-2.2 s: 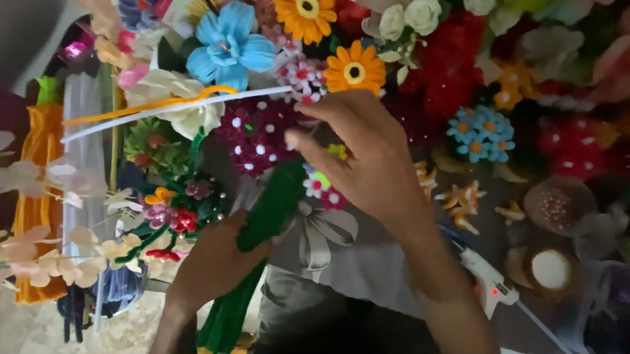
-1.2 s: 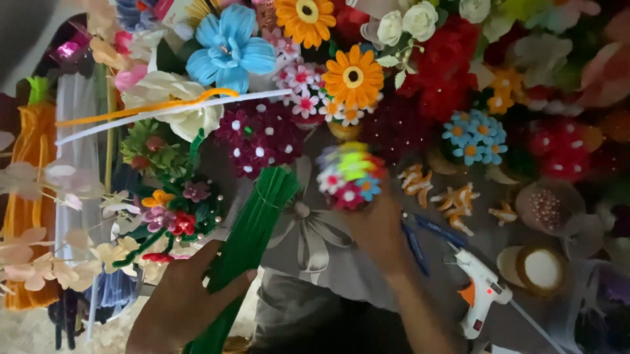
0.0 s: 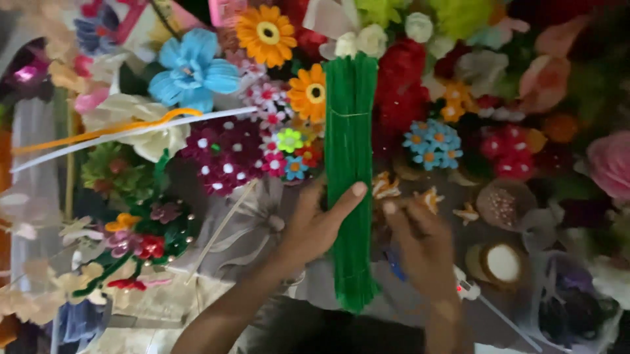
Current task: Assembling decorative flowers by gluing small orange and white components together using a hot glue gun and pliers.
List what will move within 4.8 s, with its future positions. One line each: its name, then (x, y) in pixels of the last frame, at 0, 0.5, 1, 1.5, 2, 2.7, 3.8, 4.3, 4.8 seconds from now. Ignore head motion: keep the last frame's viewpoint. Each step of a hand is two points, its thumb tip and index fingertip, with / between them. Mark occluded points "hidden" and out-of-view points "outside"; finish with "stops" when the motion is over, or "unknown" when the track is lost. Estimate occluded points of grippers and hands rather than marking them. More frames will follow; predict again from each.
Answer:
bundle of green pipe cleaners: (351, 182) (398, 175) (394, 169) (381, 172) (373, 175) (316, 241) (302, 223) stops
single green pipe cleaner: hidden hidden (404, 195) (433, 205) (427, 233) (452, 313) (343, 227) (337, 239) (345, 212)
single green pipe cleaner: hidden hidden hidden hidden hidden (429, 305) (327, 220) (322, 222) (308, 215)
left hand: (358, 186)/(369, 179) (403, 191)/(407, 178) (399, 191)/(397, 193) (394, 179)/(388, 196) (381, 186)/(383, 196) (301, 275)/(295, 237) (327, 245)/(326, 231) (327, 225)/(325, 230) (328, 228)/(324, 227)
right hand: (388, 205)/(376, 219) (400, 215)/(398, 221) (404, 214)/(404, 220) (433, 209)/(422, 209) (434, 241)/(432, 249) (486, 332)/(485, 335) (357, 237)/(352, 237) (344, 247)/(344, 246) (343, 226)/(349, 226)

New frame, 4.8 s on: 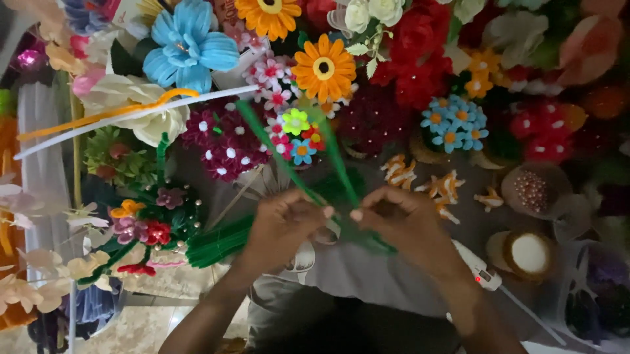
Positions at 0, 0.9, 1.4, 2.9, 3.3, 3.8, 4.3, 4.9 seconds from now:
single green pipe cleaner: (352, 197) (430, 171) (443, 150) (409, 194) (416, 196) (422, 201) (431, 208) (440, 212)
single green pipe cleaner: (315, 199) (294, 181) (298, 167) stops
left hand: (334, 214)/(330, 212) (300, 197)/(280, 193) (489, 133)/(482, 167) (447, 157)/(449, 164) (447, 156)/(448, 159) (453, 158)/(453, 162) (455, 161)/(453, 162) (458, 167)/(457, 163)
right hand: (350, 211)/(357, 211) (422, 188)/(422, 190) (424, 210)/(423, 201) (478, 158)/(482, 147) (465, 155)/(466, 148) (472, 164)/(471, 160) (468, 162)/(468, 158) (468, 160)/(468, 157)

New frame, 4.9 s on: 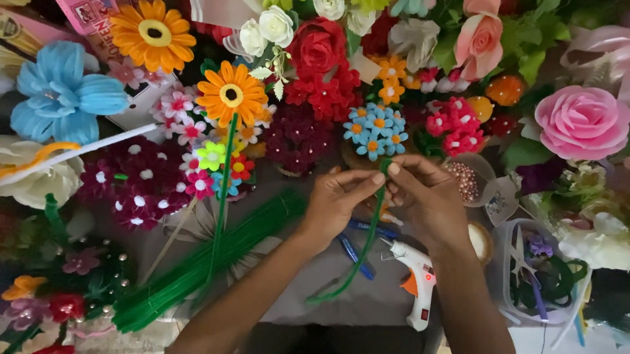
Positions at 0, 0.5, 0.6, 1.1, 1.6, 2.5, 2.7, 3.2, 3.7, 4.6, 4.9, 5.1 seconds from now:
single green pipe cleaner: (374, 224) (360, 226) (358, 226) (349, 233) (340, 230) (335, 228) (329, 229) (319, 243) (302, 273) (306, 249) (301, 278) (307, 269)
left hand: (381, 177)/(382, 172) (381, 174)/(382, 175) (376, 175)/(380, 180) (378, 183)/(380, 189) (374, 180)/(377, 191) (369, 178)/(372, 185) (369, 183)/(374, 189) (370, 184)/(376, 193) (378, 191)/(383, 189) (377, 195)/(378, 200) (383, 194)/(389, 187) (377, 189)/(385, 188)
right hand: (391, 168)/(391, 165) (386, 169)/(387, 167) (385, 171)/(387, 169) (394, 176)/(393, 179) (377, 186)/(379, 172) (381, 189)/(381, 167) (382, 189)/(377, 172) (385, 199)/(380, 186) (384, 194)/(387, 197) (387, 199)/(381, 192) (391, 191)/(392, 200) (394, 190)/(392, 194)

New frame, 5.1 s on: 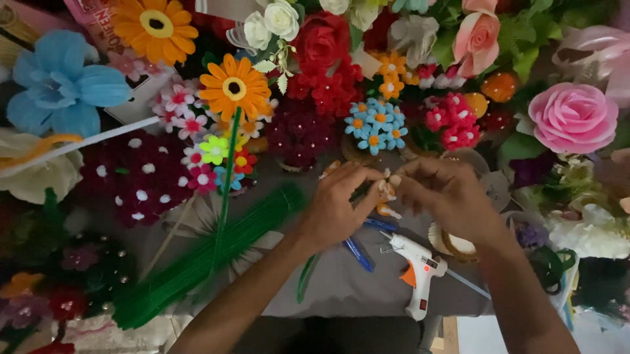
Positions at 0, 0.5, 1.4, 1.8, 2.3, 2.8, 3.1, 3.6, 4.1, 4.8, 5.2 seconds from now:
single green pipe cleaner: (312, 261) (314, 260) (309, 246) (310, 244) (352, 214) (403, 230) (436, 259) (417, 181) (380, 170) (366, 195) (380, 167)
left hand: (381, 182)/(388, 181) (382, 182)/(389, 179) (388, 182)/(388, 194) (382, 187)/(383, 193) (381, 175)/(384, 171) (377, 174)/(379, 180) (375, 173)/(377, 183) (374, 175)/(378, 183) (375, 173)/(379, 179) (377, 169)/(378, 175) (377, 168)/(380, 175)
right hand: (396, 182)/(394, 187) (396, 175)/(394, 188) (395, 196)/(390, 177) (403, 192)/(395, 181) (371, 194)/(370, 188) (377, 193)/(378, 198) (389, 193)/(390, 187) (397, 176)/(401, 164) (387, 171)/(393, 168) (394, 169)/(390, 171) (393, 164)/(390, 164)

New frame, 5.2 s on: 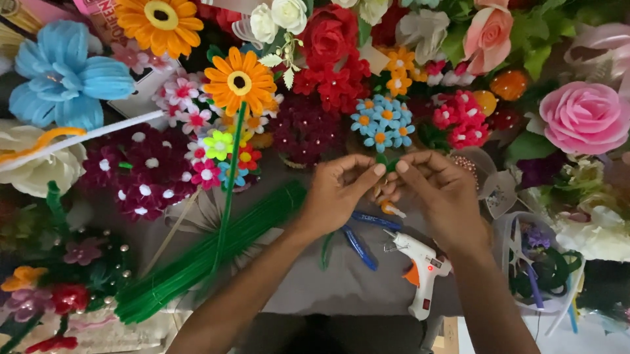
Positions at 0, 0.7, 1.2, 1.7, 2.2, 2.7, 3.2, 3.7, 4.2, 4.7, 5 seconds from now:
single green pipe cleaner: (386, 166) (384, 166) (377, 169) (379, 174) (393, 177) (385, 171) (390, 171) (387, 168) (383, 166) (378, 207) (393, 214)
left hand: (383, 168)/(386, 175) (375, 169)/(378, 178) (375, 175)/(376, 187) (379, 180)/(380, 194) (385, 186)/(389, 190) (387, 177)/(384, 193) (386, 180)/(385, 186) (387, 179)/(387, 187) (386, 175)/(384, 182) (384, 166)/(384, 168) (379, 171)/(381, 175)
right hand: (399, 163)/(396, 163) (398, 167)/(396, 157) (397, 187)/(388, 170) (394, 199)/(381, 177) (398, 191)/(400, 200) (396, 193)/(391, 174) (400, 187)/(401, 182) (397, 173)/(396, 183) (393, 170)/(394, 174) (373, 189)/(372, 198) (389, 198)/(386, 191)

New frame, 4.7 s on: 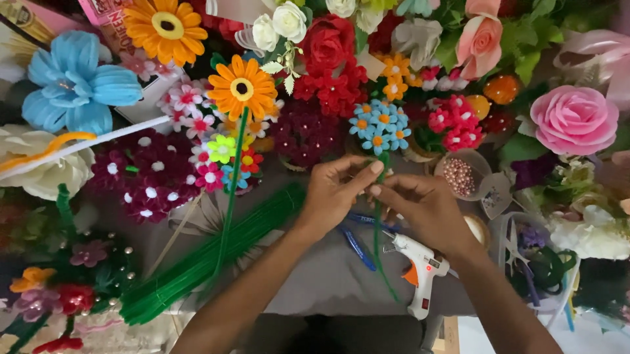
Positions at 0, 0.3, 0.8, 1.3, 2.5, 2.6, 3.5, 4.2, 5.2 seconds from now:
single green pipe cleaner: (378, 206) (392, 213) (387, 176) (398, 179) (395, 204) (389, 204) (373, 204) (372, 203) (364, 205)
left hand: (383, 167)/(384, 169) (379, 172)/(381, 176) (380, 177)/(383, 184) (381, 179)/(379, 190) (377, 176)/(381, 182) (380, 175)/(382, 181) (383, 179)/(381, 172) (383, 182)/(383, 188) (379, 178)/(380, 195)
right hand: (373, 190)/(372, 198) (388, 198)/(385, 192) (401, 186)/(398, 174) (408, 184)/(407, 175) (387, 179)/(393, 169) (387, 182)/(393, 168) (382, 187)/(390, 173) (382, 195)/(388, 180) (383, 201)/(395, 165)

